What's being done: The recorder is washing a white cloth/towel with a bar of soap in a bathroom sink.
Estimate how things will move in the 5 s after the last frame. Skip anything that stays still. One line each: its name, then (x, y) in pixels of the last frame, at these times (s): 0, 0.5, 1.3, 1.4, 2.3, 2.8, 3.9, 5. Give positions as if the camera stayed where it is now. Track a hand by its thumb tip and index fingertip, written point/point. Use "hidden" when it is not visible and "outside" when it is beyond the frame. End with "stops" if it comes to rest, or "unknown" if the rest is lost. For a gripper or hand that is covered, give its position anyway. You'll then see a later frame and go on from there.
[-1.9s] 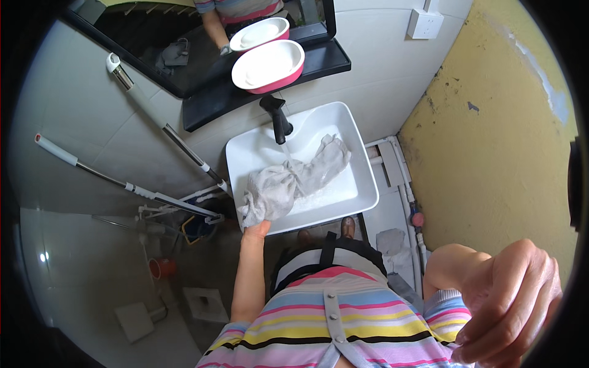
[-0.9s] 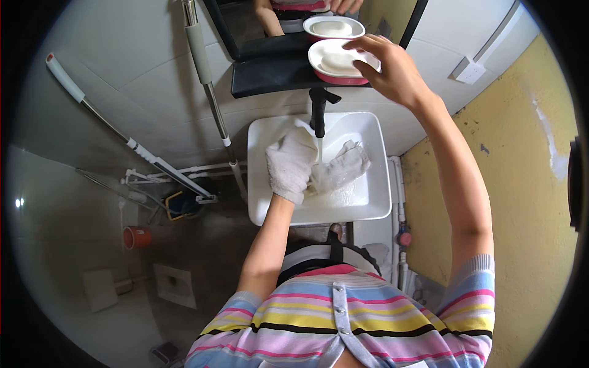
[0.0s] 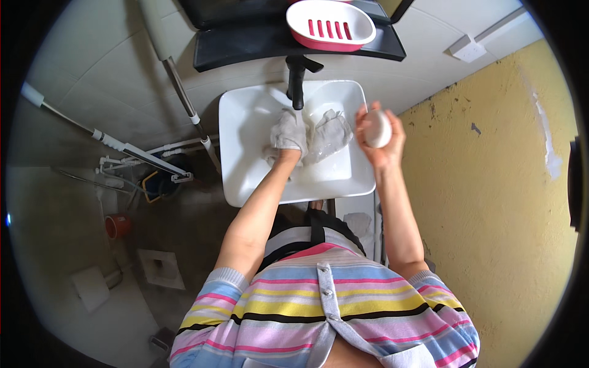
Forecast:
white cloth: (306, 137) (307, 143) (305, 143) (290, 146) (274, 163) (275, 161) (296, 156) (293, 155)
white oval bar of soap: (377, 129) (314, 132) (269, 147) (245, 161) (235, 166) (242, 159) (257, 154) (253, 154)
left hand: (303, 120)/(298, 122) (316, 138)/(305, 135) (256, 149)/(269, 140) (243, 150)/(256, 139) (217, 160)/(232, 149) (223, 155)/(238, 144) (234, 156)/(255, 146) (244, 141)/(252, 129)
right hand: (390, 111)/(379, 104) (309, 131)/(307, 123) (265, 145)/(263, 136) (259, 143)/(256, 134) (300, 166)/(295, 153) (302, 157)/(300, 152) (251, 158)/(251, 141) (254, 139)/(255, 127)

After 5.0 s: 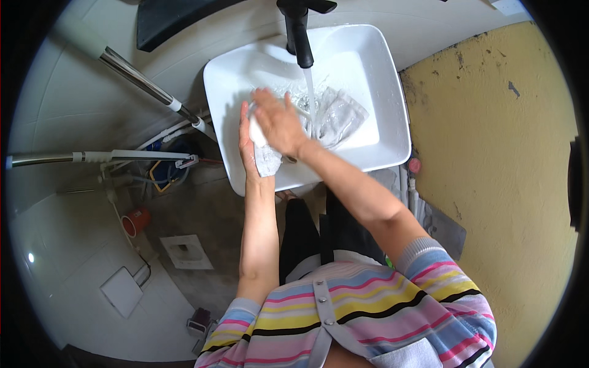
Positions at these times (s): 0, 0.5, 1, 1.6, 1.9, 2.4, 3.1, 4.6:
white cloth: (308, 124) (275, 119) (290, 119) (298, 117) (296, 119) (291, 136) (292, 119) (266, 115)
white oval bar of soap: (259, 129) (224, 107) (254, 133) (261, 130) (272, 131) (297, 135) hidden hidden
left hand: (244, 116)/(252, 98) (193, 109)/(208, 81) (236, 121)/(242, 104) (242, 114)/(253, 97) (248, 117)/(257, 104) (261, 117)/(268, 105) (242, 118)/(266, 110) (239, 133)/(257, 119)
right hand: (257, 111)/(255, 95) (260, 127)/(250, 125) (249, 116)/(251, 104) (264, 110)/(268, 106) (267, 96)/(266, 95) (302, 108)/(286, 106) (253, 113)/(255, 107) (247, 132)/(246, 109)

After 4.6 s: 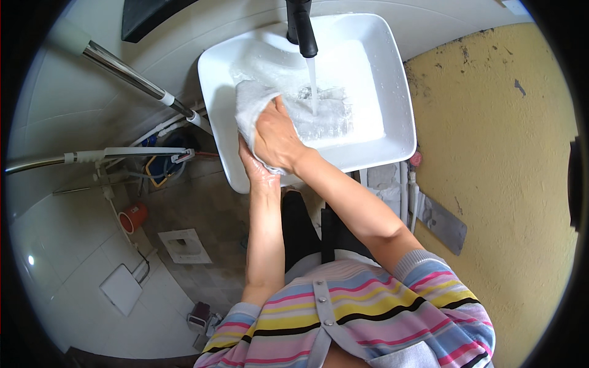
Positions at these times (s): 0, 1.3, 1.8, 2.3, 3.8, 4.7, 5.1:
white cloth: (267, 106) (272, 99) (281, 96) (275, 118) (269, 111) (266, 123) (299, 94)
white oval bar of soap: hidden hidden hidden (245, 128) hidden (232, 105) (315, 60)
left hand: (238, 125)/(257, 110) (238, 114)/(253, 98) (258, 103)/(261, 93) (224, 119)/(244, 108) (236, 99)/(255, 90) (202, 99)/(229, 79) (272, 80)/(293, 64)
right hand: (246, 124)/(246, 99) (248, 119)/(249, 104) (268, 74)/(255, 81) (256, 126)/(253, 112) (252, 139)/(248, 113) (359, 60)/(339, 30) (310, 58)/(309, 45)

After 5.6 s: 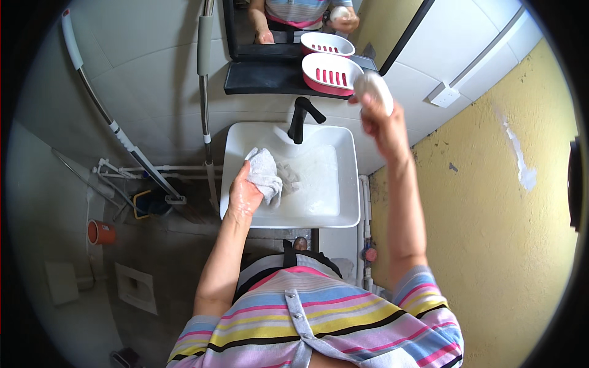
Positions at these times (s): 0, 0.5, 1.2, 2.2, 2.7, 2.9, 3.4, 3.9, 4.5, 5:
white cloth: (266, 175) (267, 171) (289, 172) (300, 169) (300, 184) (291, 184) (286, 183) (293, 178) stops
white oval bar of soap: (375, 93) (333, 73) (333, 73) hidden hidden hidden hidden hidden hidden hidden
left hand: (247, 160)/(259, 152) (247, 153)/(261, 146) (269, 186)/(270, 180) (294, 159)/(299, 162) (289, 153)/(297, 164) (289, 169)/(290, 162) (283, 169)/(297, 174) (284, 166)/(292, 171) (283, 164)/(293, 165) (276, 169)/(274, 171)
right hand: (361, 99)/(356, 98) (347, 70)/(355, 76) (309, 137)/(304, 142) (303, 159)/(297, 153) (327, 159)/(318, 156) (296, 168)/(296, 163) (274, 190)/(282, 185) (292, 172)/(295, 165) (299, 166)/(298, 160) (297, 162)/(297, 164)

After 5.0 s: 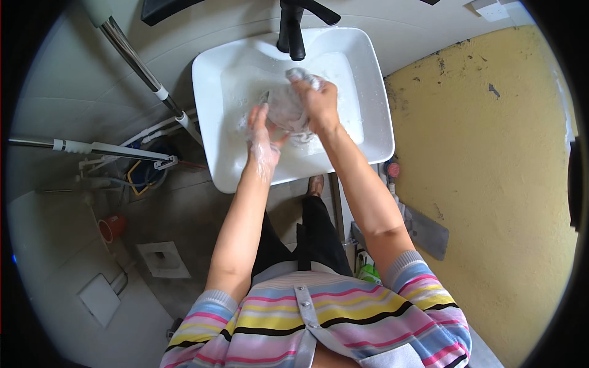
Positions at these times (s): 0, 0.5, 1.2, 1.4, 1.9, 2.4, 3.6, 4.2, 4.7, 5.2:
white cloth: (290, 103) (272, 103) (272, 107) (293, 109) (287, 103) (300, 101) (300, 109) (283, 110) (256, 103) (285, 108)
left hand: (263, 101)/(262, 102) (254, 99)/(277, 89) (250, 102)/(273, 95) (273, 90)/(292, 87) (266, 91)/(284, 93) (284, 92)/(298, 88) (284, 99)/(303, 93) (241, 100)/(262, 98) (216, 103)/(253, 93) (272, 89)/(290, 83)
right hand: (292, 85)/(291, 88) (259, 113)/(257, 99) (252, 121)/(251, 105) (289, 90)/(291, 86) (275, 107)/(281, 96) (299, 94)/(294, 89) (311, 69)/(290, 79) (281, 117)/(285, 101) (243, 127)/(239, 107) (292, 84)/(289, 78)

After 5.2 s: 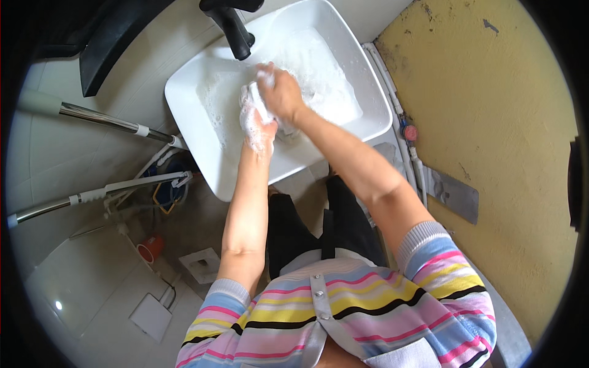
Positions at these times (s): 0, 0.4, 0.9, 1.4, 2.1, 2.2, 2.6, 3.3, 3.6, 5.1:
white cloth: (265, 103) (252, 113) (218, 122) (261, 97) (263, 97) (241, 112) (239, 113) (180, 109) (240, 111) (243, 96)
left hand: (245, 88)/(263, 75) (195, 104)/(215, 89) (204, 116)/(222, 104) (239, 90)/(256, 80) (234, 88)/(251, 83) (220, 95)/(234, 97) (170, 104)/(188, 88) (122, 106)/(132, 93) (202, 113)/(217, 104) (209, 115)/(233, 108)
right hand: (261, 78)/(260, 72) (276, 148)/(275, 125) (226, 162)/(217, 136) (252, 88)/(259, 80) (244, 96)/(246, 88) (234, 118)/(229, 102) (266, 93)/(282, 90) (237, 155)/(226, 123) (244, 130)/(241, 101) (248, 97)/(243, 94)

